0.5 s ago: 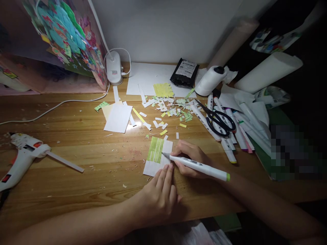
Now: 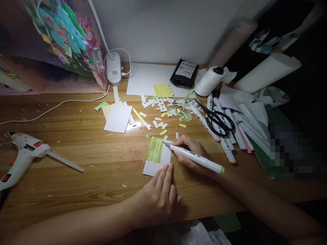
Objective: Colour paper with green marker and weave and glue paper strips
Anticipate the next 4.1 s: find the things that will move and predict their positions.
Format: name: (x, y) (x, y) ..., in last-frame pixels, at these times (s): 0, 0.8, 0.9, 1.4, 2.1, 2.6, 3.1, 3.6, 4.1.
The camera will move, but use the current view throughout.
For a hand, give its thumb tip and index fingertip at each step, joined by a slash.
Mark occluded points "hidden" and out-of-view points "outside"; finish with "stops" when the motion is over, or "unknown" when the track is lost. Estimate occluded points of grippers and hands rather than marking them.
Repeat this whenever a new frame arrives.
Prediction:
white marker with green end: (194, 157) (198, 152) (198, 151) (199, 158) (192, 169) (193, 169) (195, 170) (197, 169) (198, 168)
left hand: (181, 197)/(171, 185) (181, 198)/(171, 185) (181, 198)/(170, 187) (176, 187)/(168, 185) (178, 196)/(169, 188) (179, 199)/(169, 189) (178, 197)/(169, 190) (177, 195)/(171, 186) (177, 198)/(169, 189)
right hand: (176, 153)/(174, 149) (179, 144)/(177, 138) (178, 145)/(176, 137) (176, 155)/(177, 151) (171, 171)/(168, 166) (174, 170)/(170, 167) (175, 170)/(172, 169) (177, 171)/(176, 169) (177, 171)/(177, 169)

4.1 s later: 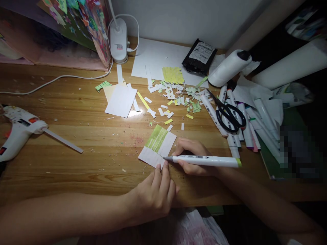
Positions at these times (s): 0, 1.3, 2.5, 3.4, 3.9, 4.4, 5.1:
white card with green-coloured strips: (157, 146) (151, 145) stops
right hand: (179, 161)/(179, 160) (173, 160)/(174, 156) (174, 158)/(175, 156) (174, 156)/(176, 155) (174, 156)/(177, 154) (174, 155)/(176, 152) (174, 155)/(175, 150)

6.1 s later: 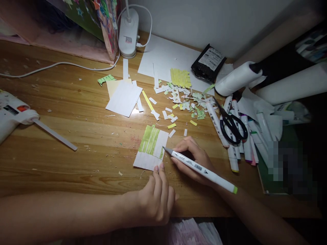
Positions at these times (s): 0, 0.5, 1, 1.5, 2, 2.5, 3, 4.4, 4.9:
white marker with green end: (200, 169) (203, 170) (204, 170) (204, 170) (202, 168) (199, 167) (203, 153) (201, 151) (199, 151)
left hand: (176, 198)/(163, 183) (175, 197)/(163, 183) (176, 198)/(164, 183) (177, 198)/(164, 183) (178, 198)/(164, 184) (177, 197)/(164, 182) (177, 198)/(164, 182) (192, 198)/(172, 192) unknown
right hand: (174, 159)/(177, 154) (175, 160)/(178, 156) (176, 161)/(179, 157) (176, 162)/(178, 158) (175, 160)/(177, 155) (174, 157)/(176, 151) (183, 147)/(179, 137) (183, 148)/(178, 141) (185, 150)/(179, 142)

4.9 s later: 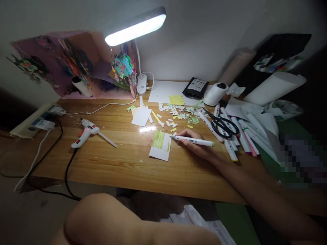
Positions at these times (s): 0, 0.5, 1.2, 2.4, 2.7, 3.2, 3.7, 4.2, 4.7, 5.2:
white marker with green end: (192, 140) (193, 141) (194, 141) (197, 141) (197, 142) (196, 143) (197, 145) (197, 147) (196, 149) (194, 149)
right hand: (182, 140)/(179, 138) (182, 140)/(179, 140) (182, 141)/(179, 139) (183, 141)/(180, 140) (183, 142)/(181, 141) (183, 143)/(180, 141) (184, 146)/(180, 144) (184, 149)/(179, 147) (184, 151)/(178, 149) (183, 151)/(177, 149)

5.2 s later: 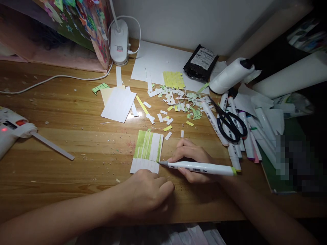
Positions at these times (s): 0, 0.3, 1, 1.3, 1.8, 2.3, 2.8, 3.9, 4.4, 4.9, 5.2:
white marker with green end: (197, 167) (201, 166) (200, 154) (200, 152) (199, 152) (201, 152) (201, 152) (202, 154) (202, 151) stops
right hand: (180, 168)/(172, 166) (181, 165)/(174, 161) (181, 149)/(176, 143) (181, 147)/(175, 141) (180, 148)/(175, 141) (180, 146)/(176, 140) (181, 147)/(176, 142) (181, 150)/(178, 148) (181, 146)/(177, 141) (181, 148)/(176, 144) (181, 145)/(177, 139)

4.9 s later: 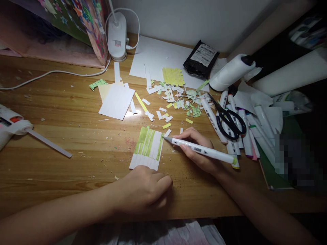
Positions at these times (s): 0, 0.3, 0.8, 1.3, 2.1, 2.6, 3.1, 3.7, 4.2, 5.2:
white marker with green end: (200, 150) (200, 149) (201, 151) (201, 152) (194, 163) (193, 161) (193, 161) (192, 166) (194, 166) (196, 165)
right hand: (180, 145)/(175, 141) (180, 143)/(176, 137) (180, 146)/(176, 142) (180, 150)/(176, 147) (176, 165)/(169, 156) (175, 163)/(169, 156) (175, 164)/(169, 157) (174, 168)/(168, 160) (175, 167)/(169, 161) (177, 165)/(170, 160)

